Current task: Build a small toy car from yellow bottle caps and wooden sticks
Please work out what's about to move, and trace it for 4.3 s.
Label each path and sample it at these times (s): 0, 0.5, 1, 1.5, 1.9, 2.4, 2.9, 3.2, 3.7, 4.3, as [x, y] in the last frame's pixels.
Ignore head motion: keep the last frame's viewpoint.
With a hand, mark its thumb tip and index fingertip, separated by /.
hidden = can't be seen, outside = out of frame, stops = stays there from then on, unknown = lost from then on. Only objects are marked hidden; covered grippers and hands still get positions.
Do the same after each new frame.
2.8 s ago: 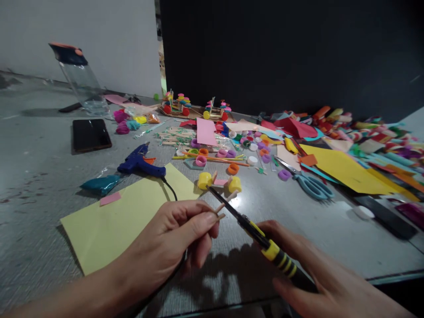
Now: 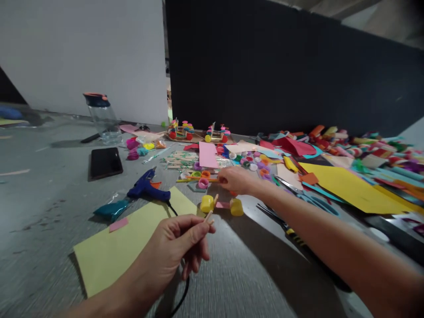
pair of thin wooden sticks: [209, 216] [223, 245] [216, 247] [220, 251] [219, 250] [219, 243] [216, 237] [215, 239] [216, 241] [224, 247]
short wooden stick piece: [214, 180] [218, 239] hidden hidden hidden [226, 243] [227, 240] [226, 238] [237, 236] [226, 229]
left hand: [214, 221]/[214, 233] [224, 247]/[217, 280] [221, 252]/[220, 280] [218, 257]/[217, 284] [219, 255]/[216, 292] [222, 245]/[221, 279] [213, 241]/[204, 268] [214, 244]/[202, 269] [214, 246]/[204, 270] [224, 248]/[216, 288]
right hand: [216, 183]/[218, 180] [223, 233]/[220, 245] [219, 243]/[221, 257] [227, 242]/[230, 255] [226, 243]/[226, 247] [224, 247]/[227, 258] [230, 240]/[232, 248] [231, 238]/[230, 241] [247, 235]/[247, 240] [233, 248]/[234, 256]

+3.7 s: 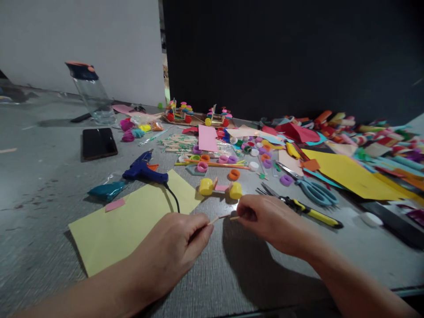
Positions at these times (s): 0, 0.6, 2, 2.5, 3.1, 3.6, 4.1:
black and yellow snips: [296, 207] [296, 207] [296, 207] [296, 207] [299, 213] [313, 219] [257, 243]
pair of thin wooden sticks: [213, 222] [221, 226] [225, 225] [226, 225] [226, 228] [221, 224] [221, 220]
short wooden stick piece: [235, 217] [223, 210] stops
left hand: [211, 226]/[201, 248] [221, 228]/[212, 264] [226, 232]/[233, 245] [226, 230]/[229, 249] [227, 232]/[234, 245] [222, 226]/[229, 242] [215, 230]/[224, 251]
right hand: [244, 216]/[244, 221] [230, 228]/[231, 235] [227, 225]/[226, 232] [230, 216]/[229, 227] [297, 227]/[304, 203] [321, 224]/[311, 211] [274, 269]/[250, 221]

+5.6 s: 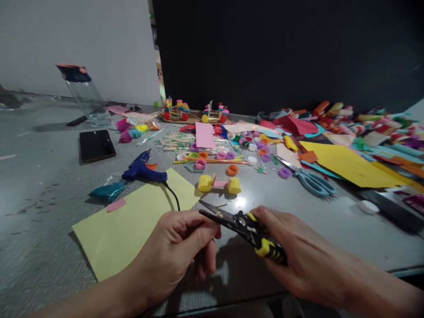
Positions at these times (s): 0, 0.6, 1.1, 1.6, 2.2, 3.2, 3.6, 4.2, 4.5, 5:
pair of thin wooden sticks: [218, 216] [219, 213] [218, 212] [213, 209] [212, 207] [210, 207] [210, 208] [216, 207] [215, 210] [217, 214]
left hand: [222, 227]/[218, 251] [223, 220]/[226, 230] [221, 217]/[227, 227] [208, 218]/[215, 234] [207, 216]/[205, 242] [219, 210]/[218, 219] [223, 210]/[213, 223] [221, 206]/[224, 222] [220, 212]/[222, 220] [223, 213]/[224, 230]
right hand: [267, 255]/[253, 235] [272, 259]/[250, 225] [269, 256]/[252, 237] [263, 259]/[247, 247] [260, 257]/[249, 258] [262, 250]/[256, 243] [262, 254]/[254, 242] [264, 255]/[254, 232] [264, 249]/[253, 216] [268, 248]/[255, 224]

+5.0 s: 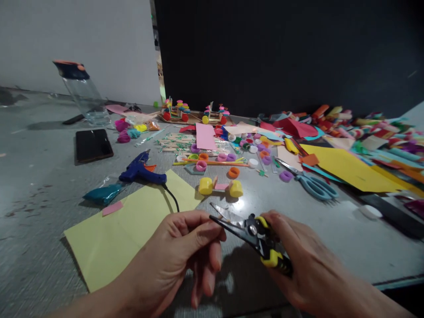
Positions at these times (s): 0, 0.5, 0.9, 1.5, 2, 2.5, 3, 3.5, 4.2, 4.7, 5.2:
black and yellow snips: [262, 238] [261, 233] [262, 235] [260, 237] [257, 233] [255, 234] [253, 234] [256, 237] [269, 237] [259, 218] [283, 198]
pair of thin wooden sticks: [221, 221] [222, 213] [222, 221] [222, 222] [226, 219] [222, 219] [219, 219] [222, 224] [225, 221] [226, 224] [230, 230]
left hand: [228, 221]/[228, 238] [232, 216]/[226, 234] [229, 222]/[221, 237] [231, 221]/[220, 241] [234, 221]/[216, 235] [236, 217]/[220, 237] [234, 218]/[221, 230] [239, 227]/[224, 233] [233, 220]/[226, 240] [238, 225]/[230, 248] [239, 232]/[237, 247]
right hand: [273, 256]/[260, 230] [267, 254]/[258, 226] [270, 257]/[257, 224] [270, 257]/[257, 229] [268, 257]/[252, 221] [267, 257]/[254, 230] [262, 255]/[250, 224] [268, 259]/[256, 233] [284, 262]/[266, 240] [251, 239]/[247, 207] [278, 204]/[286, 192]

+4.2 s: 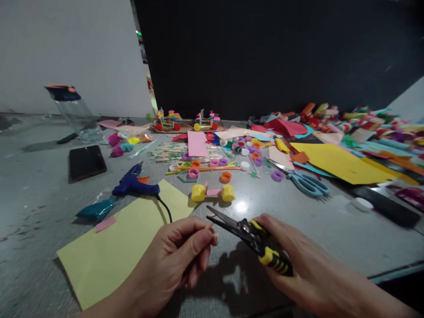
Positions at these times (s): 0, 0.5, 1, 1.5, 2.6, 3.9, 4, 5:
black and yellow snips: [259, 240] [246, 222] [275, 198] [266, 203] stops
pair of thin wooden sticks: [212, 229] [214, 232] [216, 237] [220, 239] [215, 231] [223, 244] stops
left hand: [217, 227]/[215, 247] [223, 232]/[219, 255] [223, 238]/[224, 254] [225, 240]/[232, 264] [217, 235]/[226, 258] [225, 254]/[225, 278] [226, 263]/[226, 278] [223, 246]/[222, 274]
right hand: [275, 264]/[256, 244] [239, 243]/[235, 212] [270, 205]/[277, 193] [226, 239]/[224, 246] [234, 261]/[237, 270] [220, 242]/[225, 248] [223, 237]/[228, 247] [221, 239]/[224, 245]

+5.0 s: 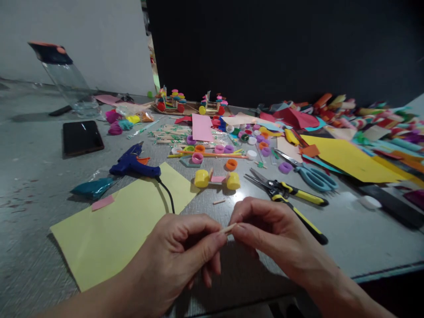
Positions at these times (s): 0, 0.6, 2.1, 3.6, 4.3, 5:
black and yellow snips: [281, 192] [281, 192] [257, 237] [268, 237] [276, 253] [272, 254]
pair of thin wooden sticks: [227, 230] [225, 227] [219, 216] [213, 217] [225, 230] [222, 238]
left hand: [229, 235]/[226, 262] [224, 230]/[227, 253] [221, 224]/[219, 252] [218, 222]/[210, 252] [225, 233]/[232, 244] [225, 241]/[217, 285]
right hand: [229, 227]/[231, 233] [234, 215]/[233, 223] [276, 264]/[254, 217] [280, 252]/[266, 236] [285, 272]/[269, 230] [285, 271]/[266, 245]

